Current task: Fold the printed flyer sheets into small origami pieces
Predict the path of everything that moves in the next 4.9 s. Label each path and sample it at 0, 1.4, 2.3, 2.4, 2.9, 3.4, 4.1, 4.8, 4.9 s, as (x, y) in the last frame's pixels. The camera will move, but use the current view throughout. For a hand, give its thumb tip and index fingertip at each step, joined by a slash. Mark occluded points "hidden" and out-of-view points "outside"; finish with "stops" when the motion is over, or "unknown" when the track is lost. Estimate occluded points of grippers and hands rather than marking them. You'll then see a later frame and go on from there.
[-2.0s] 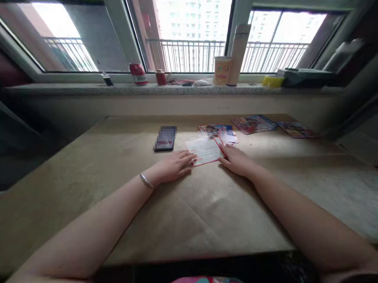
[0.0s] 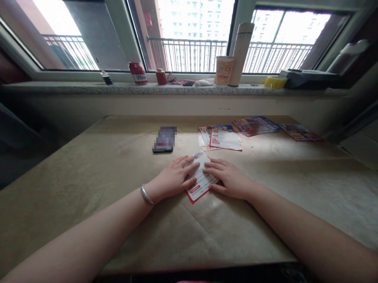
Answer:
printed flyer with red border and colorful back: (200, 177) (201, 175) (202, 170) (202, 170) (207, 171) (208, 170) (208, 171) stops
left hand: (197, 180)/(199, 164) (193, 198)/(202, 168) (196, 181)/(202, 169) (195, 178)/(202, 170) (195, 179)/(205, 167) (196, 177)/(204, 159) (198, 179)/(209, 172) (197, 184)/(209, 175) (198, 183)/(210, 174)
right hand: (210, 186)/(203, 172) (214, 187)/(206, 172) (215, 179)/(209, 180) (216, 178)/(211, 180) (225, 175)/(225, 181) (221, 170)/(222, 175) (217, 170)/(214, 168) (217, 183)/(210, 173) (217, 181)/(210, 172)

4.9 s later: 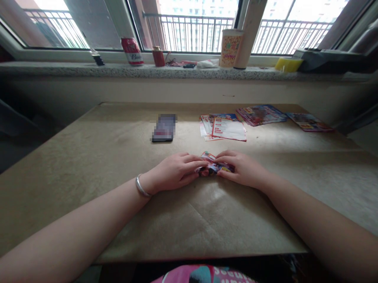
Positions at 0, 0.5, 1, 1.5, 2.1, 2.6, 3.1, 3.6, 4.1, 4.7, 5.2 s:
right hand: (218, 173)/(211, 163) (218, 170)/(211, 163) (218, 168)/(212, 162) (218, 167)/(211, 163) (218, 169)/(213, 164) (214, 168)/(212, 162) (213, 169)/(210, 159) (213, 169)/(210, 159) (215, 171)/(207, 165) (213, 173)/(207, 174) (213, 174)/(207, 172)

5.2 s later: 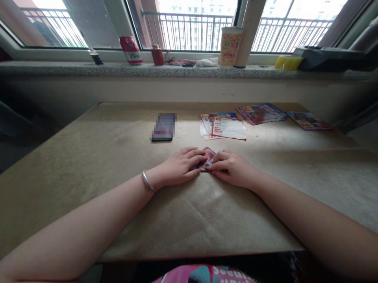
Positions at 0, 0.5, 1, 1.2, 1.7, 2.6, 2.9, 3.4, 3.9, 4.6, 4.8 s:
printed flyer with red border and colorful back: (207, 160) (209, 153) stops
left hand: (202, 171)/(209, 160) (200, 162)/(208, 157) (202, 165)/(210, 162) (201, 166)/(210, 162) (202, 169)/(212, 160) (201, 166)/(208, 152) (202, 166)/(210, 151) (202, 169)/(212, 156) (202, 169)/(212, 156) (201, 172)/(207, 160) (201, 172)/(210, 161)
right hand: (213, 173)/(207, 171) (213, 163)/(207, 163) (214, 162)/(211, 163) (214, 162)/(211, 163) (217, 164)/(214, 161) (217, 163)/(211, 154) (216, 163)/(210, 151) (217, 163)/(211, 151) (216, 164)/(211, 166) stops

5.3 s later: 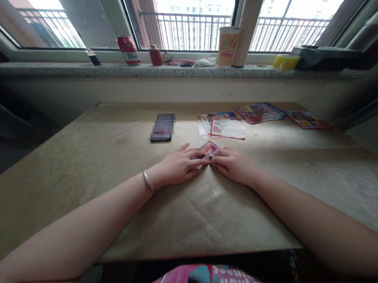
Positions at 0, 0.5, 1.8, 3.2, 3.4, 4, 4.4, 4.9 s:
left hand: (200, 171)/(212, 162) (201, 171)/(210, 163) (199, 169)/(211, 162) (199, 169)/(211, 162) (199, 169)/(211, 162) (199, 171)/(212, 159) (199, 171)/(211, 160) (197, 167)/(204, 162)
right hand: (215, 164)/(210, 165) (218, 165)/(214, 167) (232, 163)/(228, 165) (247, 161)/(243, 165) (240, 153)/(235, 153) (219, 162)/(208, 161) (217, 163)/(210, 162) (217, 163)/(210, 163)

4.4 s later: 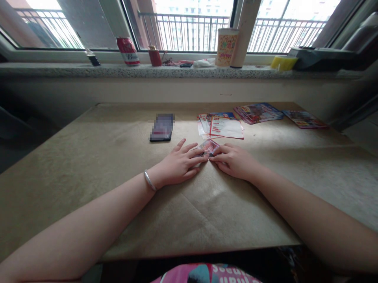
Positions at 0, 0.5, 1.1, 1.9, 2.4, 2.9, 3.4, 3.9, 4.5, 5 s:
left hand: (199, 170)/(210, 160) (196, 166)/(203, 162) (188, 164)/(189, 165) (182, 161)/(180, 165) (194, 163)/(200, 158) (199, 161)/(198, 161) (200, 161)/(199, 161) (205, 164)/(205, 161) (199, 160)/(195, 162) (193, 158)/(192, 159)
right hand: (216, 162)/(209, 162) (216, 162)/(209, 162) (217, 162)/(209, 162) (217, 163)/(210, 162) (217, 163)/(208, 161) (214, 162)/(211, 159) (213, 159)/(213, 161) (209, 163)/(208, 163) (217, 160)/(216, 161) (224, 157)/(222, 157)

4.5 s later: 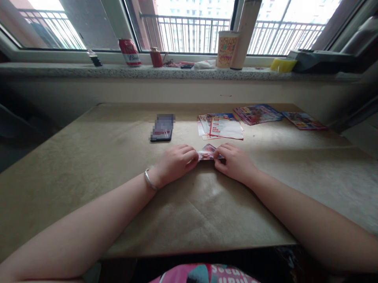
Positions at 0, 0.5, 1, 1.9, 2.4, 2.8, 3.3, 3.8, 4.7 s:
printed flyer with red border and colorful back: (207, 153) (212, 151) (217, 149) (205, 154) (207, 152) (207, 152) stops
left hand: (198, 159)/(195, 161) (193, 157)/(191, 159) (191, 155)/(190, 157) (199, 161)/(197, 163) (195, 158)/(192, 161) stops
right hand: (217, 160)/(215, 161) (223, 157)/(222, 157) (226, 155)/(225, 155) (218, 159)/(216, 160) (228, 155)/(226, 154) (233, 152)/(230, 151) (234, 149)/(233, 148) (235, 148)/(233, 147) (235, 148)/(229, 146)

